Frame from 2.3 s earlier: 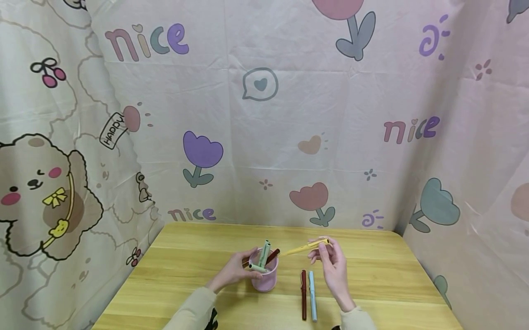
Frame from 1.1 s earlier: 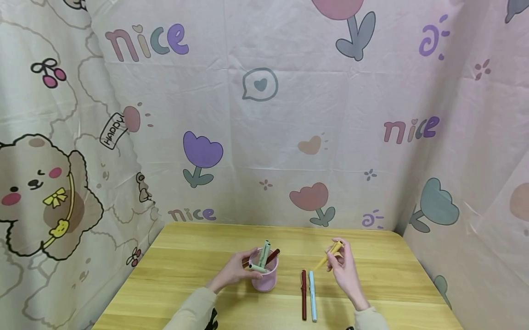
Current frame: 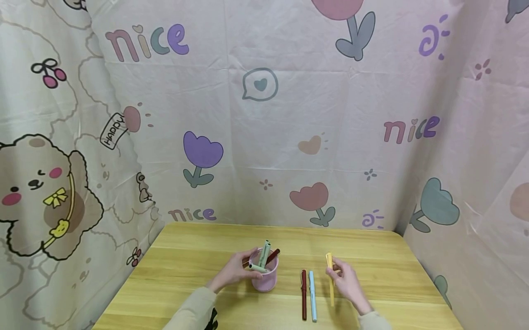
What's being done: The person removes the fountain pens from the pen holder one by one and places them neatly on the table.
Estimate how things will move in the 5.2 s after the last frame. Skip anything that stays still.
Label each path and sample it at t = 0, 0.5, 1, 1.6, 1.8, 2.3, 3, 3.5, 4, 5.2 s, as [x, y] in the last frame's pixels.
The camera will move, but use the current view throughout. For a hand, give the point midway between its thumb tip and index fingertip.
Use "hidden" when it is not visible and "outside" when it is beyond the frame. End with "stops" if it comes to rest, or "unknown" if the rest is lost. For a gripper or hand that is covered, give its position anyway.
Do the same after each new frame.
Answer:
yellow fountain pen: [331, 279] [330, 285] [328, 291] [326, 293] [325, 294] [323, 296] stops
right hand: [325, 267] [323, 274] [322, 278] [319, 283] [317, 285] stops

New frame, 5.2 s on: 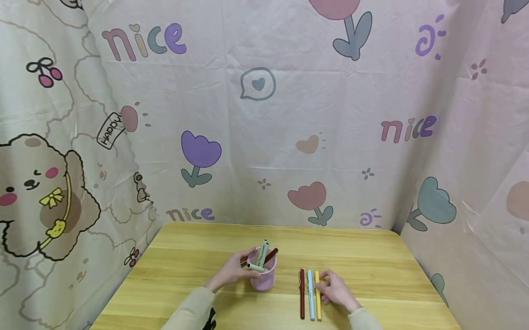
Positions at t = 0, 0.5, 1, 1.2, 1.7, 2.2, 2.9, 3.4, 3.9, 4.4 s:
right hand: [314, 287] [315, 287] [314, 280] [311, 276] [302, 269] [292, 262] [280, 255] [270, 255] stops

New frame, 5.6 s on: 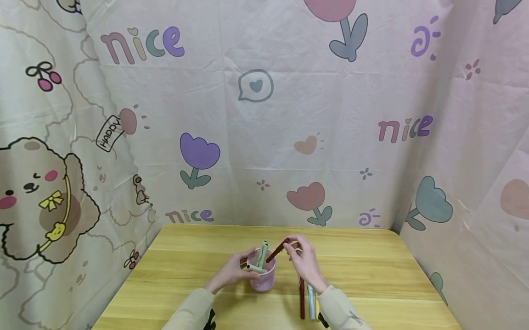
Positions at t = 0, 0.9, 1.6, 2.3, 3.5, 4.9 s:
dark red fountain pen: [277, 251] [290, 242] [310, 243] [322, 249] [338, 257] [336, 280]
right hand: [279, 246] [295, 240] [316, 238] [326, 243] [336, 249] [329, 267]

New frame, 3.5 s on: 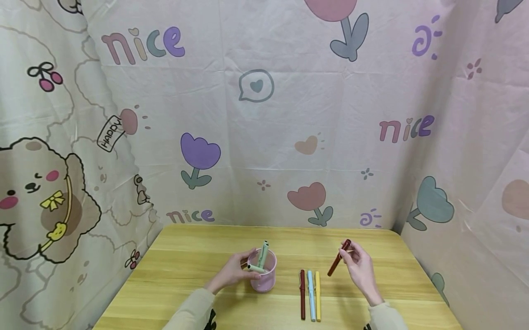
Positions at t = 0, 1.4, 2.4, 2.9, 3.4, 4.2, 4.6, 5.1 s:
dark red fountain pen: [339, 258] [337, 279] [331, 289] [328, 295] stops
right hand: [337, 249] [330, 267] [326, 278] [323, 286] stops

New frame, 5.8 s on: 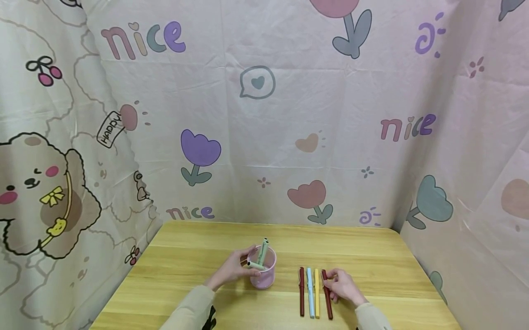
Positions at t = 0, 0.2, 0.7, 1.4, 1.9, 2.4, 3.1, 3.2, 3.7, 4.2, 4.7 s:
dark red fountain pen: [326, 294] [326, 295] [330, 283] stops
right hand: [321, 285] [322, 285] [322, 272] [293, 260] [269, 256] [260, 255] [259, 256] [259, 256] [257, 256] [259, 254] [263, 248]

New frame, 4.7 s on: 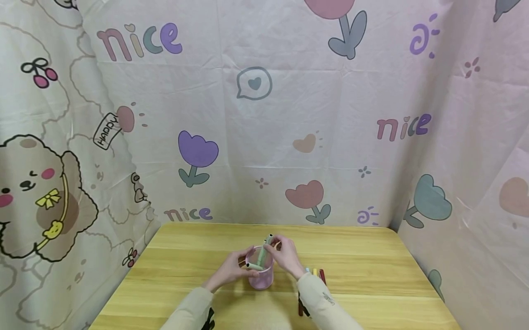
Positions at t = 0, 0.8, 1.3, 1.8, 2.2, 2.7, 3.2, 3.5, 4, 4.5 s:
pale green fountain pen: [265, 249] [275, 246] [286, 246] [300, 246] [313, 249] [332, 247] [348, 252] [354, 255] [353, 264] [350, 273]
right hand: [261, 248] [274, 244] [287, 242] [301, 244] [311, 245] [327, 246] [345, 249] [352, 253] [347, 260] [345, 267]

